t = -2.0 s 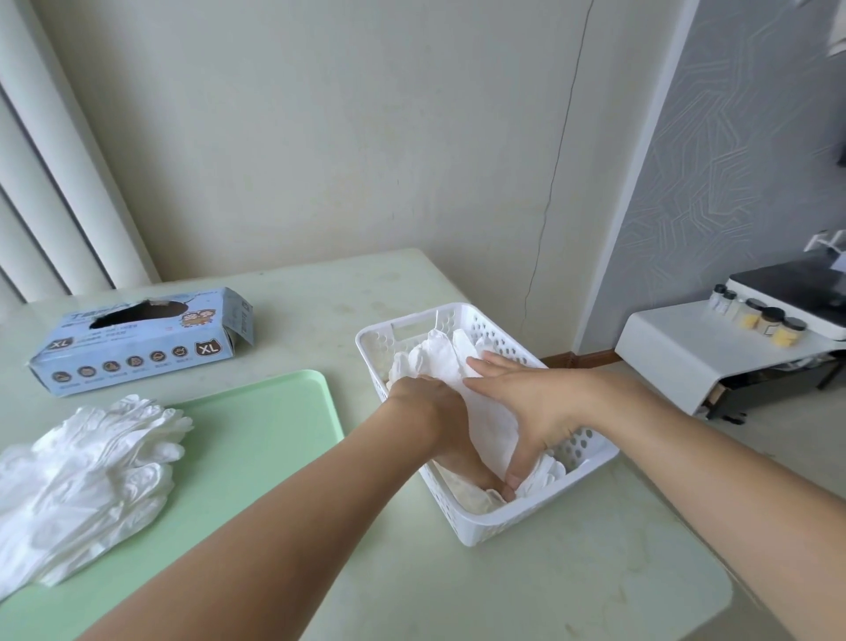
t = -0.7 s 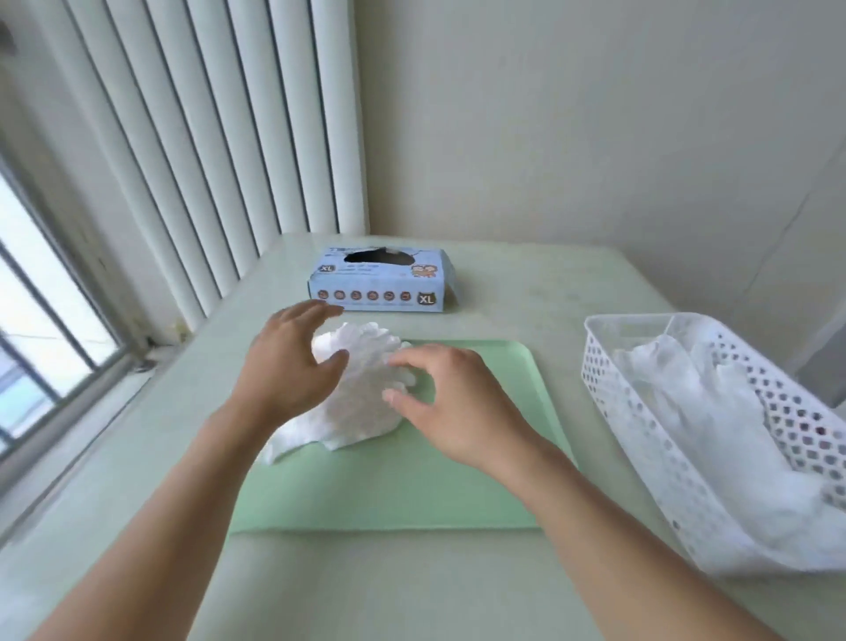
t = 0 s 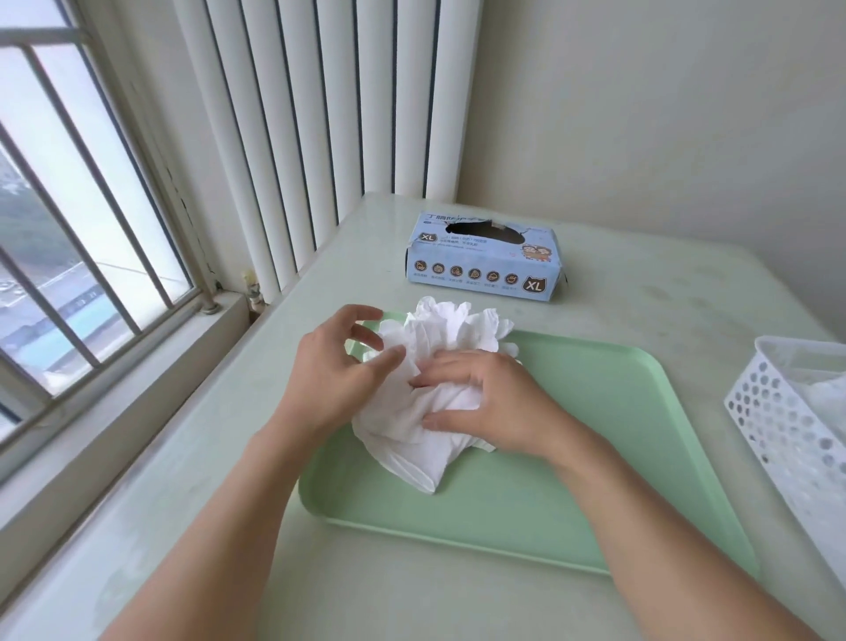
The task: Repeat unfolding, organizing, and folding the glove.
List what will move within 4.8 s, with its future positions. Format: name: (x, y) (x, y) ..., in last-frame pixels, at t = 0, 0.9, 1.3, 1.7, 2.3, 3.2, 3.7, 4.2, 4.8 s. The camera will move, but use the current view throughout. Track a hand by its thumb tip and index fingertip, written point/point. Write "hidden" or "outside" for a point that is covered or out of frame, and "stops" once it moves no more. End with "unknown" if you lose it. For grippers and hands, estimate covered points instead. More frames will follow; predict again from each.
white disposable glove: (430, 383) (451, 389) (502, 344) (608, 321) (723, 415) (653, 425) (656, 495) (641, 495) (729, 564)
left hand: (400, 341)/(382, 312) (429, 356)/(423, 326) (425, 397)/(423, 322) (501, 350)/(490, 299) (683, 356)/(733, 336) (604, 470)/(628, 471) (656, 526)/(618, 458) (583, 416)/(572, 384) (401, 329)/(415, 346)
right hand: (424, 426)/(412, 384) (468, 370)/(468, 371) (558, 319)/(542, 330) (625, 302)/(614, 294) (712, 379)/(673, 323) (651, 486)/(649, 492) (616, 429)/(609, 405) (598, 390)/(588, 365) (426, 397)/(435, 395)

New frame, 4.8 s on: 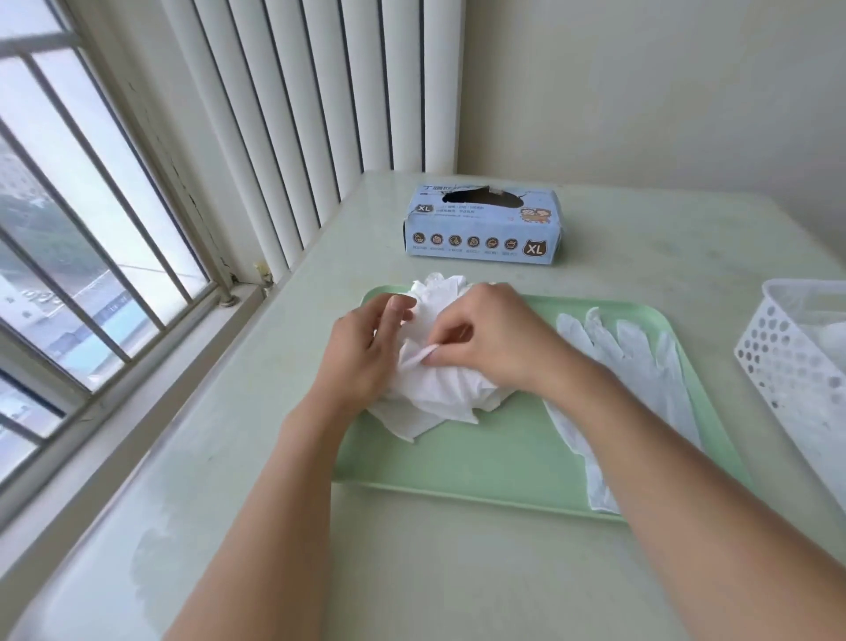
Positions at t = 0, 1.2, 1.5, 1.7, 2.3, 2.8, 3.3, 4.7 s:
white disposable glove: (434, 370) (681, 365) (686, 353) (725, 221) (632, 388) (652, 425) (647, 419) (624, 420)
left hand: (397, 297)/(414, 314) (726, 303)/(686, 336) (689, 254)/(682, 264) (718, 142)/(722, 153) (623, 463)/(625, 459) (643, 410)/(622, 401) (681, 438)/(614, 354) (542, 369)/(548, 325)
right hand: (425, 361)/(434, 358) (690, 359)/(679, 304) (716, 267)/(715, 260) (775, 154)/(778, 154) (700, 460)/(685, 459) (663, 370)/(672, 377) (676, 355)/(687, 363) (612, 326)/(621, 331)

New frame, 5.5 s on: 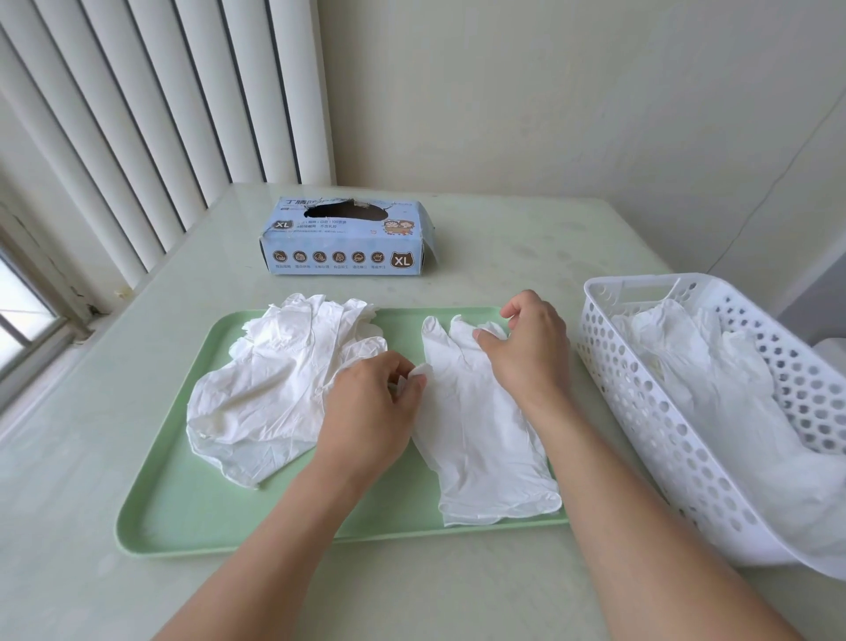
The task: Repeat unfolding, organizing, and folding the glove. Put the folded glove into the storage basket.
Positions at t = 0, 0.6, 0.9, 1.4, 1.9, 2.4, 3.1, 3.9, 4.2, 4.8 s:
white disposable glove: (478, 426) (476, 426) (488, 425) (489, 417) (485, 406) (476, 400) (623, 413) outside (741, 331) (785, 405)
left hand: (416, 370)/(414, 387) (399, 374)/(400, 344) (468, 412)/(452, 367) (495, 446)/(454, 451) (527, 553)/(477, 495) (525, 497)/(470, 477) (672, 280)/(681, 301) outside (797, 394)/(797, 395) (841, 475)/(813, 482)
right hand: (483, 328)/(505, 317) (470, 325)/(473, 327) (468, 313)/(468, 311) (502, 446)/(545, 465) (506, 499)/(531, 476) (519, 458)/(518, 422) (745, 297)/(692, 286) outside (834, 400)/(804, 379) outside/(834, 458)

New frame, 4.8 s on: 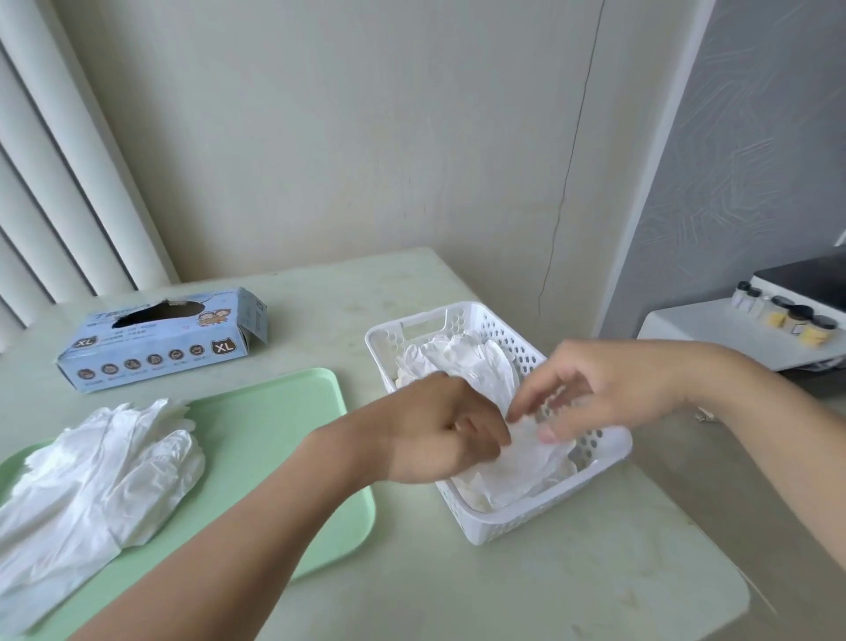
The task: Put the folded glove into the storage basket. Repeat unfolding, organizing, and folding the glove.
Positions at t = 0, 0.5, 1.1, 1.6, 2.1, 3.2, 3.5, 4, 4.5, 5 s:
white disposable glove: hidden hidden hidden hidden hidden (83, 500) (106, 495) (208, 421) (152, 431) outside
left hand: (495, 443)/(503, 452) (496, 459)/(451, 391) (517, 485)/(452, 428) (518, 477)/(464, 403) (490, 489)/(458, 419) outside/(5, 484) (52, 530)/(54, 456) (14, 517)/(28, 468) (141, 350)/(186, 398) (178, 408)/(167, 444)
right hand: (532, 438)/(509, 430) (484, 463)/(468, 368) (512, 495)/(478, 399) (508, 479)/(464, 391) (486, 445)/(468, 386) (79, 527)/(98, 525) (158, 456)/(151, 454) (221, 379)/(224, 390) (197, 412)/(220, 427) (92, 420)/(83, 415)

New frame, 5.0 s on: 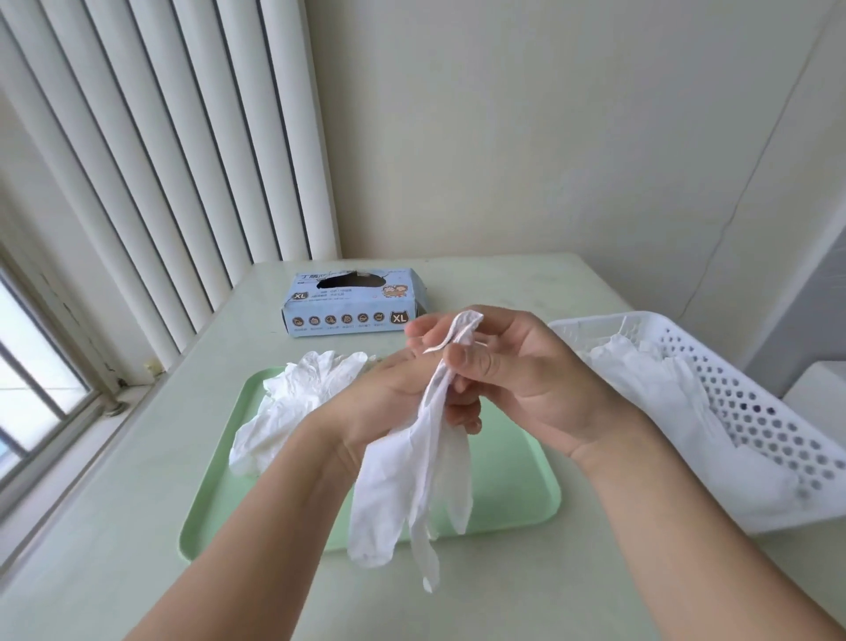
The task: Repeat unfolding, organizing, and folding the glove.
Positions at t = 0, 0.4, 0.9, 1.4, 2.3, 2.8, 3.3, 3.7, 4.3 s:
white disposable glove: (412, 456) (445, 421) (456, 403) (455, 405) (445, 431) (416, 436) stops
white disposable glove: hidden hidden hidden hidden hidden (295, 427) (337, 400) (377, 335) (434, 448)
left hand: (481, 356)/(471, 383) (438, 357)/(456, 365) (427, 282)/(416, 295) (455, 472)/(434, 421) (471, 510)/(441, 461) (275, 407)/(289, 408) (285, 382)/(297, 386) (325, 332)/(376, 358) (434, 350)/(432, 356)
right hand: (437, 352)/(424, 347) (440, 325)/(455, 327) (448, 331)/(447, 321) (488, 437)/(452, 411) (433, 456)/(455, 387) (290, 446)/(302, 430) (368, 357)/(369, 363) (403, 292)/(397, 297) (419, 472)/(413, 402)

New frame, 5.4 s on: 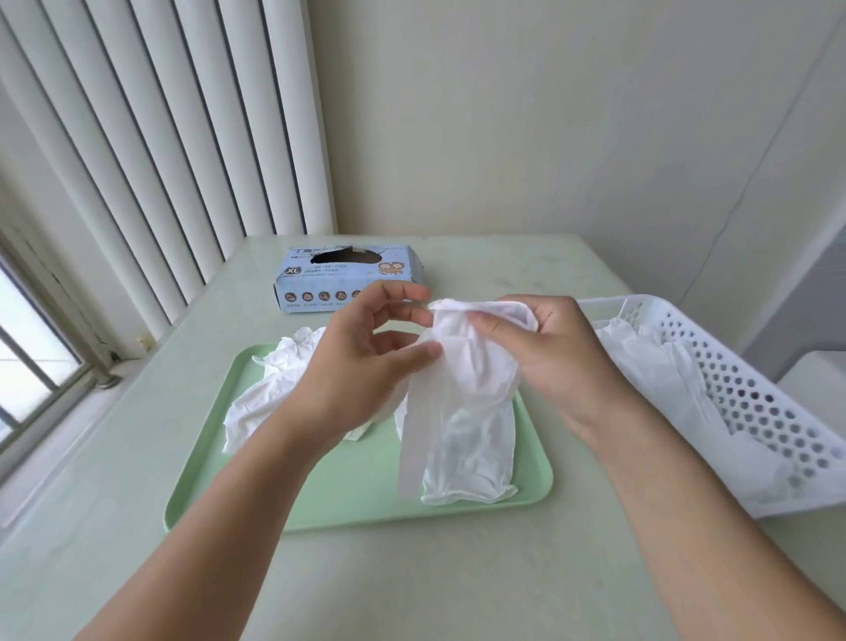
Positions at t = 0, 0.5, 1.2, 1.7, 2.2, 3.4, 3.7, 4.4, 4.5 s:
white disposable glove: (463, 363) (470, 371) (454, 404) (459, 428) (475, 423) (473, 424) (473, 426) (465, 432) (464, 433)
left hand: (441, 353)/(429, 303) (460, 284)/(448, 302) (442, 470)/(441, 466) (448, 449)/(448, 439) (490, 432)/(452, 394) (480, 432)/(447, 389) (479, 431)/(447, 371) (408, 391)/(408, 360) (394, 391)/(406, 363)
right hand: (465, 316)/(473, 333) (485, 299)/(482, 290) (476, 466)/(460, 465) (480, 389)/(488, 407) (509, 375)/(511, 386) (434, 343)/(435, 342) (453, 354)/(450, 355) (458, 345)/(460, 335) (454, 349)/(459, 345)

